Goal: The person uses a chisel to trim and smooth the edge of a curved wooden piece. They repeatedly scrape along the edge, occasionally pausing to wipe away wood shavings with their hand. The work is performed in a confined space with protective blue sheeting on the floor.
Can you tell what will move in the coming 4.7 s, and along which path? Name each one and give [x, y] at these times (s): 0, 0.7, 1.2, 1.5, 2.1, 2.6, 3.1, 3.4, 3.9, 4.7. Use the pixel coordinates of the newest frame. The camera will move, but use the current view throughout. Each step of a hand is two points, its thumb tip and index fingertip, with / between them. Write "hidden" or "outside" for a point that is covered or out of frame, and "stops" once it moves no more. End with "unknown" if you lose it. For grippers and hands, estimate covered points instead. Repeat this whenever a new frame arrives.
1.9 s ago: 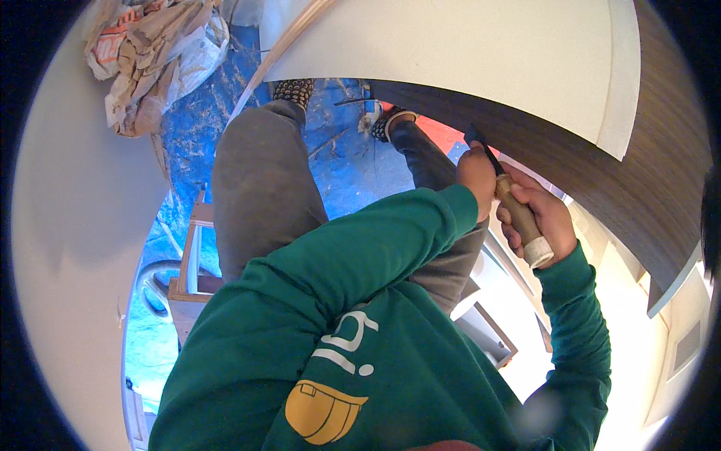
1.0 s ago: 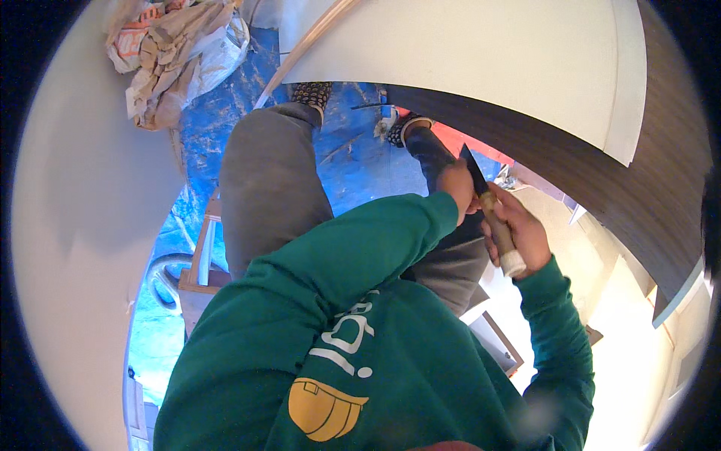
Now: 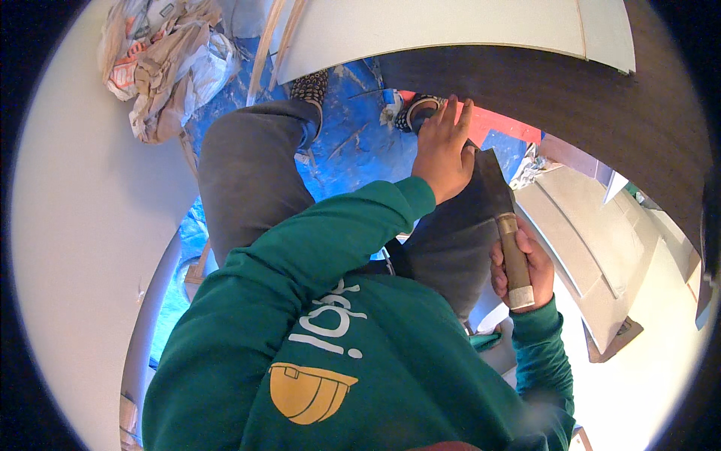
wooden-handled chisel: [507, 223] [497, 231] [503, 229] [515, 219] [524, 212] [525, 205] [521, 184] [520, 178] [520, 169] [516, 168]
left hand: [469, 151]/[465, 101] [460, 135]/[469, 146] [431, 145]/[423, 138] [446, 143]/[435, 114] [467, 149]/[465, 102] [467, 139]/[455, 120] [482, 124]/[498, 144] [482, 128]/[505, 135] [492, 114]/[502, 131] [504, 143]/[497, 127]
right hand: [526, 231]/[505, 215] [517, 242]/[495, 222] [510, 254]/[508, 214] [522, 248]/[519, 203] [534, 232]/[528, 196] [538, 225]/[529, 190] [532, 196]/[513, 168] [535, 188]/[512, 163] [530, 165]/[513, 154] [518, 158]/[507, 147]

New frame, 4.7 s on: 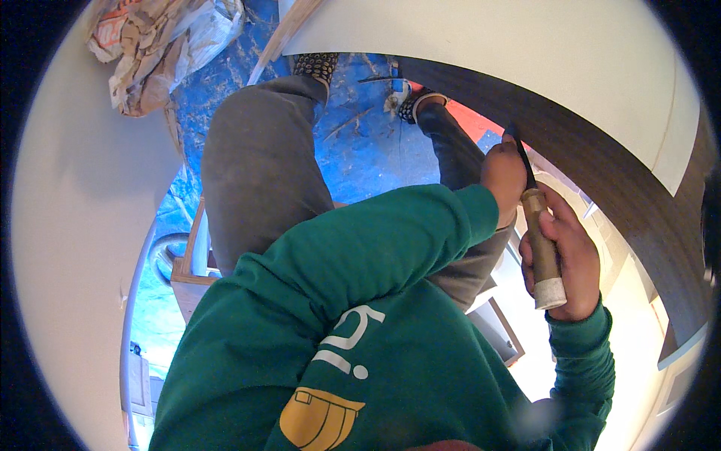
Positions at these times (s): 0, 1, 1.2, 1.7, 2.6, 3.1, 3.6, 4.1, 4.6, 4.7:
left hand: [520, 167]/[515, 149] [520, 158]/[522, 156] [514, 141]/[526, 149] [515, 147]/[523, 164] [522, 151]/[526, 164] [522, 156]/[526, 155] [512, 136]/[529, 156] [514, 143]/[530, 165] [506, 137]/[524, 159] [504, 137]/[521, 158]
right hand: [552, 211]/[537, 187] [549, 222]/[531, 194] [550, 216]/[532, 188] [550, 222]/[536, 192] [551, 205]/[527, 181] [551, 197]/[529, 175] [545, 184]/[521, 164] [550, 200]/[527, 177] [542, 190]/[518, 171] [540, 189]/[517, 171]

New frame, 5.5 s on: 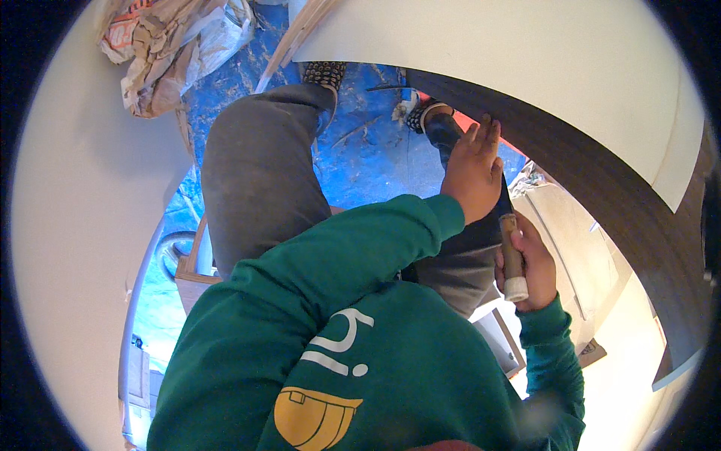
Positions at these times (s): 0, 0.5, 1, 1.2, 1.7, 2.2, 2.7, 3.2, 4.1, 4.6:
wooden-handled chisel: [508, 223] [522, 249] [526, 249] [524, 249] [515, 254] [489, 253] stops
left hand: [495, 159]/[490, 122] [500, 178]/[495, 134] [499, 154]/[495, 137] [503, 146]/[498, 138] [499, 140]/[495, 134] [488, 134]/[486, 128] [491, 126]/[486, 123] [437, 134]/[434, 125] [476, 110]/[470, 103] [478, 135]/[479, 110]
right hand: [519, 233]/[509, 213] [539, 264]/[527, 236] [541, 265]/[530, 235] [540, 264]/[528, 235] [525, 268]/[519, 242] [493, 270]/[499, 242] [492, 265]/[496, 238] stops

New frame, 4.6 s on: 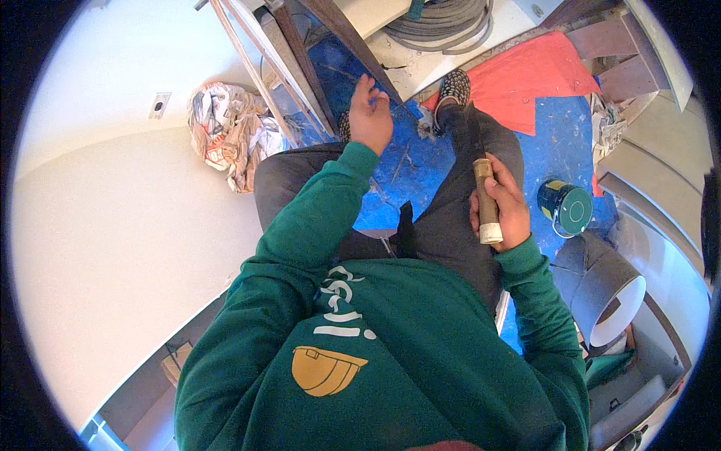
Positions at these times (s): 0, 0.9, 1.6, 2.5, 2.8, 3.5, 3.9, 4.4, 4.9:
wooden-handled chisel: [483, 169] [485, 169] [465, 192] [360, 70] [339, 47] [310, 38] [302, 42] [307, 34] [313, 37]
left hand: [385, 93]/[376, 80] [391, 92]/[369, 67] [456, 188]/[468, 139] [424, 74]/[382, 44] [387, 39]/[336, 26] [374, 25]/[335, 16] [370, 32]/[336, 24] [364, 13]/[342, 19] [378, 18]/[351, 20]
right hand: [492, 178]/[485, 154] [487, 178]/[486, 155] [467, 203]/[478, 170] [146, 198]/[253, 120] [86, 115]/[158, 99] [120, 77]/[165, 91] [119, 93]/[167, 100] [108, 83]/[167, 78] [129, 86]/[181, 75]

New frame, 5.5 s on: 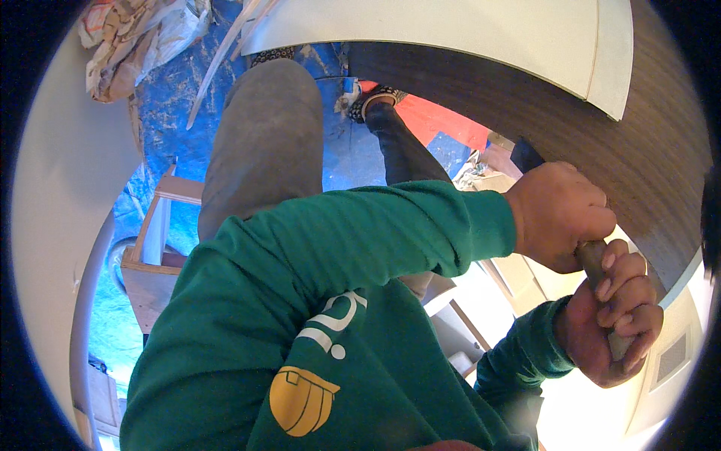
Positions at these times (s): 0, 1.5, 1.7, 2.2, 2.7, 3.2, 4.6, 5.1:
wooden-handled chisel: [587, 245] [589, 243] [590, 246] [587, 243] [581, 244] [579, 238] [573, 232] [570, 230]
left hand: [582, 256]/[586, 234] [587, 256]/[586, 232] [586, 260]/[584, 236] [580, 254]/[583, 233] [575, 258]/[581, 236] [577, 254]/[579, 230] [571, 249]/[572, 228] [571, 244]/[570, 224]
right hand: [635, 357]/[617, 336] [642, 354]/[623, 326] [641, 360]/[622, 331] [643, 348]/[619, 327] [622, 361]/[609, 336] [632, 357]/[611, 325] [624, 349]/[601, 318] [626, 340]/[602, 313]

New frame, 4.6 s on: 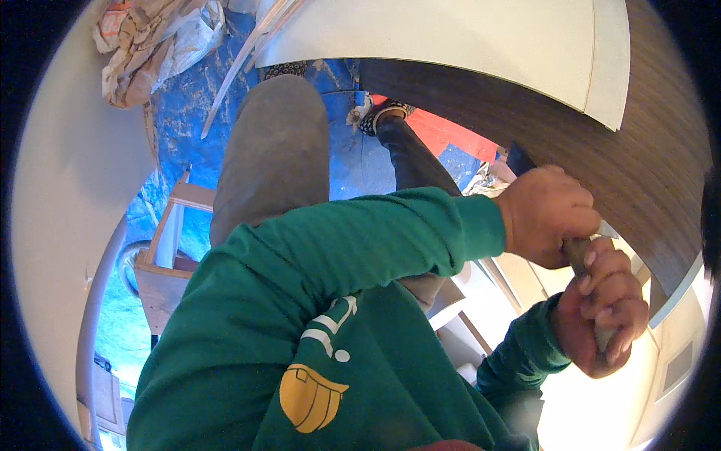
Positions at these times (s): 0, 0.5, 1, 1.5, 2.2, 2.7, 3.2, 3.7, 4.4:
wooden-handled chisel: [573, 241] [571, 239] [569, 235] [568, 236] [572, 245] [566, 232] [555, 263] [537, 308] [527, 305]
left hand: [573, 258]/[574, 238] [574, 254]/[572, 234] [569, 246]/[571, 225] [568, 247]/[570, 227] [564, 245]/[567, 228] [563, 235]/[564, 219] [546, 279]/[567, 251] [478, 177]/[474, 122] [486, 185]/[490, 131]
right hand: [621, 353]/[600, 323] [624, 344]/[601, 318] [628, 332]/[603, 311] [621, 340]/[599, 309] [614, 338]/[596, 311] [612, 324]/[591, 296] [600, 369]/[584, 341] [565, 369]/[552, 359] [559, 353]/[543, 343]

